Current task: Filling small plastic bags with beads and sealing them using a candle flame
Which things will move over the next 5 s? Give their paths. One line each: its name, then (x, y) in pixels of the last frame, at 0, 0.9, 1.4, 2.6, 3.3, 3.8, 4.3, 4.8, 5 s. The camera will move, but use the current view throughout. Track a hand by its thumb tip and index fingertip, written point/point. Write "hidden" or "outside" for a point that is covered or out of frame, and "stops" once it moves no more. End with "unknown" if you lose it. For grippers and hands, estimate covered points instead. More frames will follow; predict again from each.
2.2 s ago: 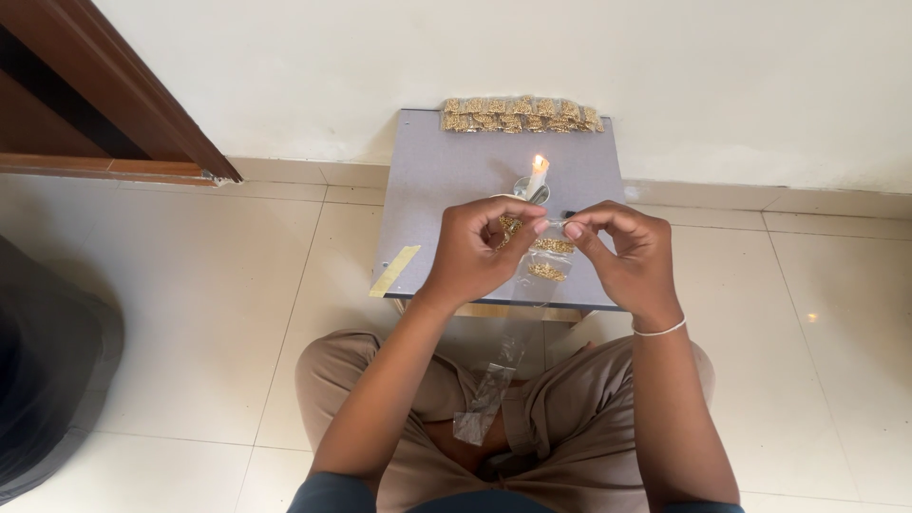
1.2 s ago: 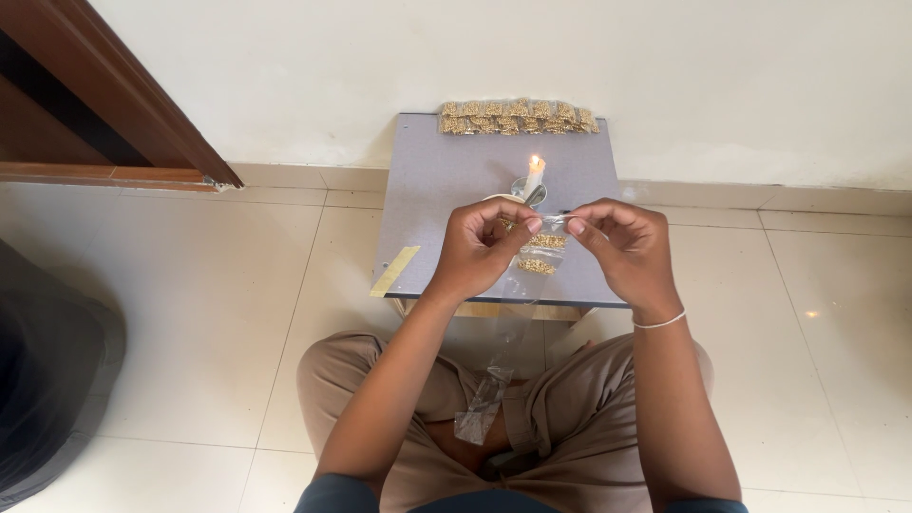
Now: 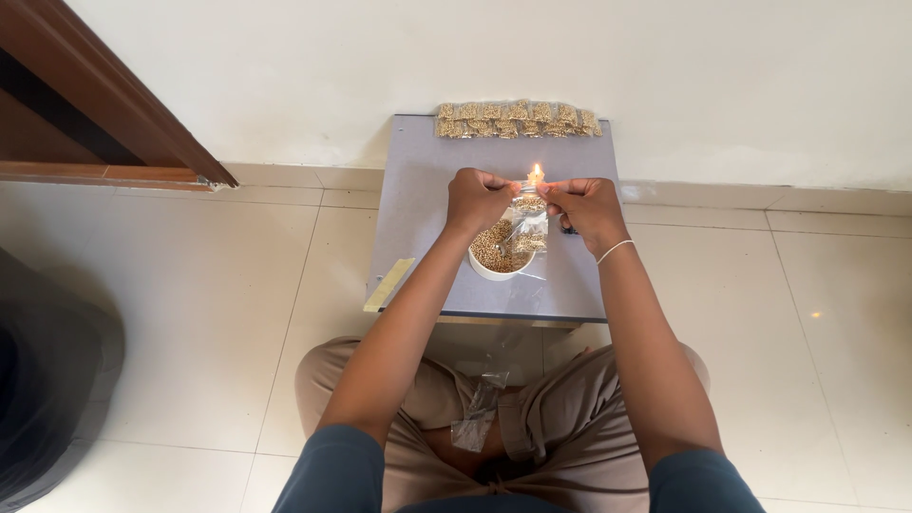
long clear plastic bag with beads: (527, 254) (527, 251) (532, 250) (545, 245) (547, 242) (549, 241) (566, 288) (578, 363) (578, 388)
left hand: (514, 189)/(514, 186) (510, 188)/(507, 183) (517, 185)/(514, 182) (534, 186)/(533, 186) (535, 185)/(531, 185) (536, 184)/(533, 187) (558, 264)/(535, 238) (579, 348)/(576, 321) (574, 378)/(565, 332)
right hand: (544, 193)/(544, 192) (534, 183)/(540, 184) (543, 185)/(547, 182) (562, 186)/(566, 186) (565, 189)/(566, 185) (570, 188)/(568, 187) (597, 248)/(600, 241) (615, 326)/(635, 297) (593, 375)/(611, 360)

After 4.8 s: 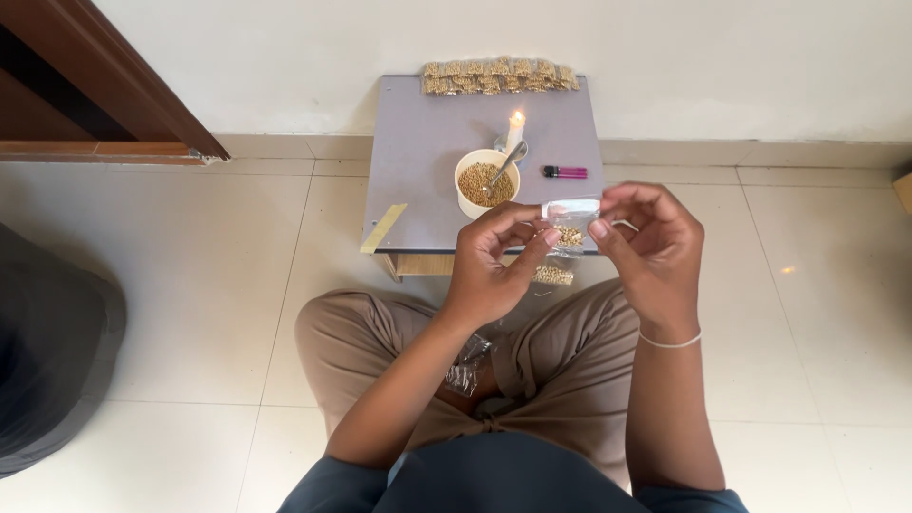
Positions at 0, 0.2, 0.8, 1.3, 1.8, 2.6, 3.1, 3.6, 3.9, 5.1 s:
long clear plastic bag with beads: (560, 254) (560, 275) (564, 322) (552, 355) (557, 392) (518, 367) (518, 378) (512, 350) (527, 351) (519, 263)
left hand: (560, 234)/(556, 212) (555, 259)/(547, 220) (565, 317)/(543, 264) (549, 365)/(530, 277) (548, 426)/(513, 324) (527, 387)/(547, 344) (519, 405)/(534, 362) (521, 369)/(541, 345) (534, 390)/(556, 384) (538, 284)/(554, 277)
right hand: (591, 221)/(608, 195) (574, 269)/(589, 254) (581, 306)/(595, 270) (604, 284)/(609, 249) (554, 343)/(555, 328) (547, 445)/(508, 378) (513, 402)/(512, 402) (518, 440)/(516, 369) (530, 361)/(509, 324) (532, 237)/(527, 228)

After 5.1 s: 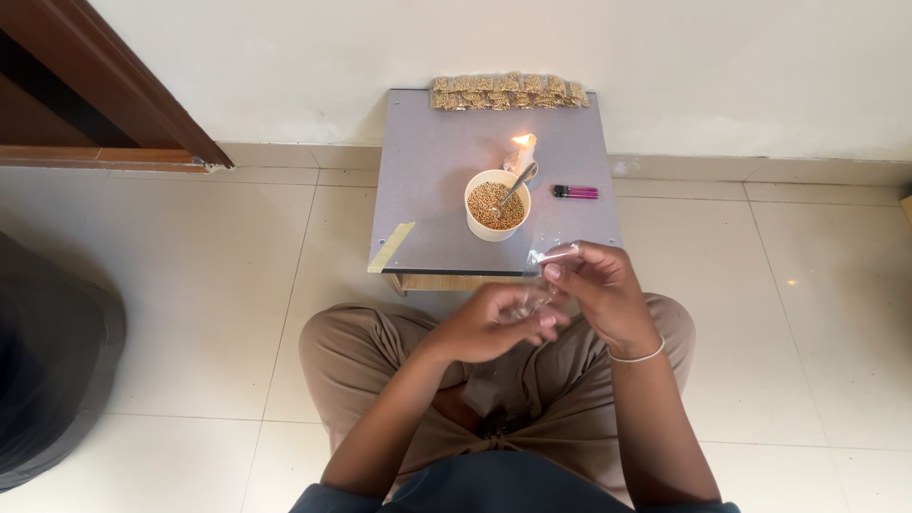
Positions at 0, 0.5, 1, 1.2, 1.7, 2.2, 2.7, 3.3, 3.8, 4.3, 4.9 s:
long clear plastic bag with beads: (533, 296) (499, 333) (478, 357) (473, 364) (461, 340) (468, 319) (467, 314) (469, 307) (474, 298) stops
metal spoon: (514, 188) (514, 188) (514, 188) (514, 188) (514, 188) (517, 190) (524, 200) (541, 174) (538, 164) stops
left hand: (553, 320)/(569, 311) (520, 265)/(526, 253) (497, 301)/(499, 292) (493, 298)/(494, 288) (502, 245)/(496, 234) (485, 240)/(479, 229) (487, 237)/(483, 224) (499, 229)/(490, 219) (507, 219)/(501, 210) stops
right hand: (546, 269)/(541, 260) (550, 268)/(551, 259) (545, 209)/(549, 197) (519, 189)/(529, 190) (528, 210)/(526, 211) (527, 176)/(532, 176) (543, 191)/(538, 196) (558, 162)/(559, 172) (558, 143)/(560, 154) stops

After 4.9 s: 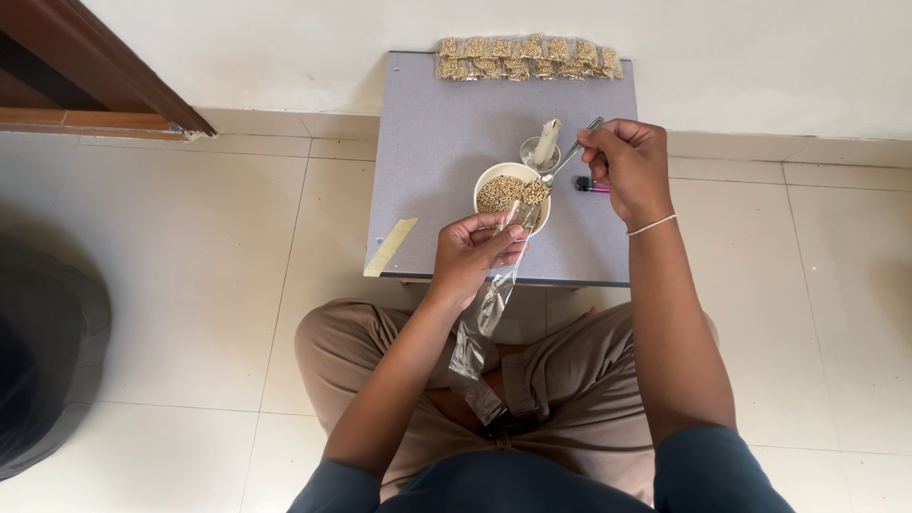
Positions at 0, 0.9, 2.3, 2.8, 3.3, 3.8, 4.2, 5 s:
long clear plastic bag with beads: (484, 316) (484, 310) (485, 326) (521, 335) (588, 441) (627, 437) (677, 436) (698, 392)
metal spoon: (563, 161) (546, 175) (570, 172) (547, 189) (527, 203) stops
left hand: (520, 229)/(513, 215) (524, 217)/(516, 204) (512, 211)/(520, 195) (563, 197)/(576, 176) (623, 417)/(639, 393) (612, 448)/(631, 419) (589, 487)/(597, 427) (590, 460)/(607, 447)
right hand: (584, 134)/(588, 148) (560, 151)/(566, 162) (608, 160)/(602, 173) (614, 238)/(552, 199) (672, 287)/(666, 296) (842, 314)/(807, 320) outside outside

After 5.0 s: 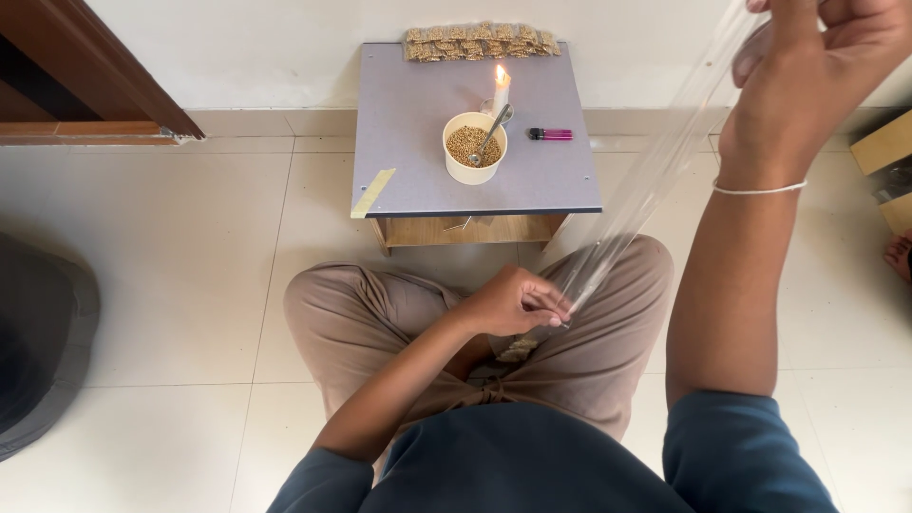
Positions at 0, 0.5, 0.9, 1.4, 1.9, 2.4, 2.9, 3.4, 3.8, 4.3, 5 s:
long clear plastic bag with beads: (630, 214) (646, 210) (637, 199) (639, 192) (653, 207) (616, 236) (600, 262) (577, 232) (572, 193) (532, 184) (516, 200)
left hand: (562, 323)/(574, 310) (555, 342)/(570, 310) (579, 303)/(590, 283) (571, 311)/(578, 320) (558, 348)/(581, 318) (574, 347)/(585, 343) (576, 322)/(600, 304) (580, 255)/(596, 185) (578, 224)/(568, 159) (566, 249)/(575, 241) (557, 284)/(566, 261)
right hand: outside/(786, 28) outside/(829, 23) outside/(791, 21) outside/(771, 30) outside/(832, 27) (719, 33)/(704, 37) (656, 154)/(656, 159) (631, 185)/(577, 230) (586, 214)/(579, 203) (607, 183)/(603, 177) (593, 200)/(592, 170)

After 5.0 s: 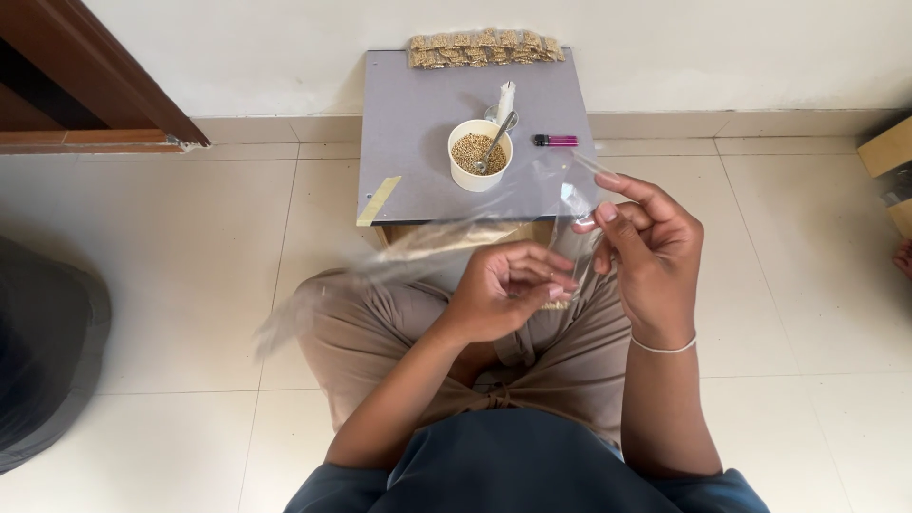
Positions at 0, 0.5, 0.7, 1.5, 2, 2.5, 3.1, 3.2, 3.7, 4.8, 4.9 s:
long clear plastic bag with beads: (524, 208) (464, 241) (426, 259) (494, 240) (508, 209) (512, 208) (522, 221) (522, 220) (532, 232) (511, 208) (509, 206)
left hand: (565, 291)/(574, 268) (559, 315)/(567, 308) (543, 313)/(546, 310) (513, 259)/(524, 251) (528, 224)/(527, 213) (516, 210)/(516, 199) (516, 212)/(508, 195) (511, 212)/(490, 179) (491, 254)/(498, 233) (476, 274)/(460, 256) (477, 260)/(483, 253)
right hand: (601, 207)/(601, 178) (531, 217)/(532, 175) (485, 233)/(474, 192) (542, 295)/(535, 292) (535, 229)/(539, 223) (540, 218)/(544, 211) (540, 217)/(558, 182) (539, 221)/(558, 185) (566, 222)/(581, 197) (528, 194)/(533, 178) (528, 193)/(531, 176)

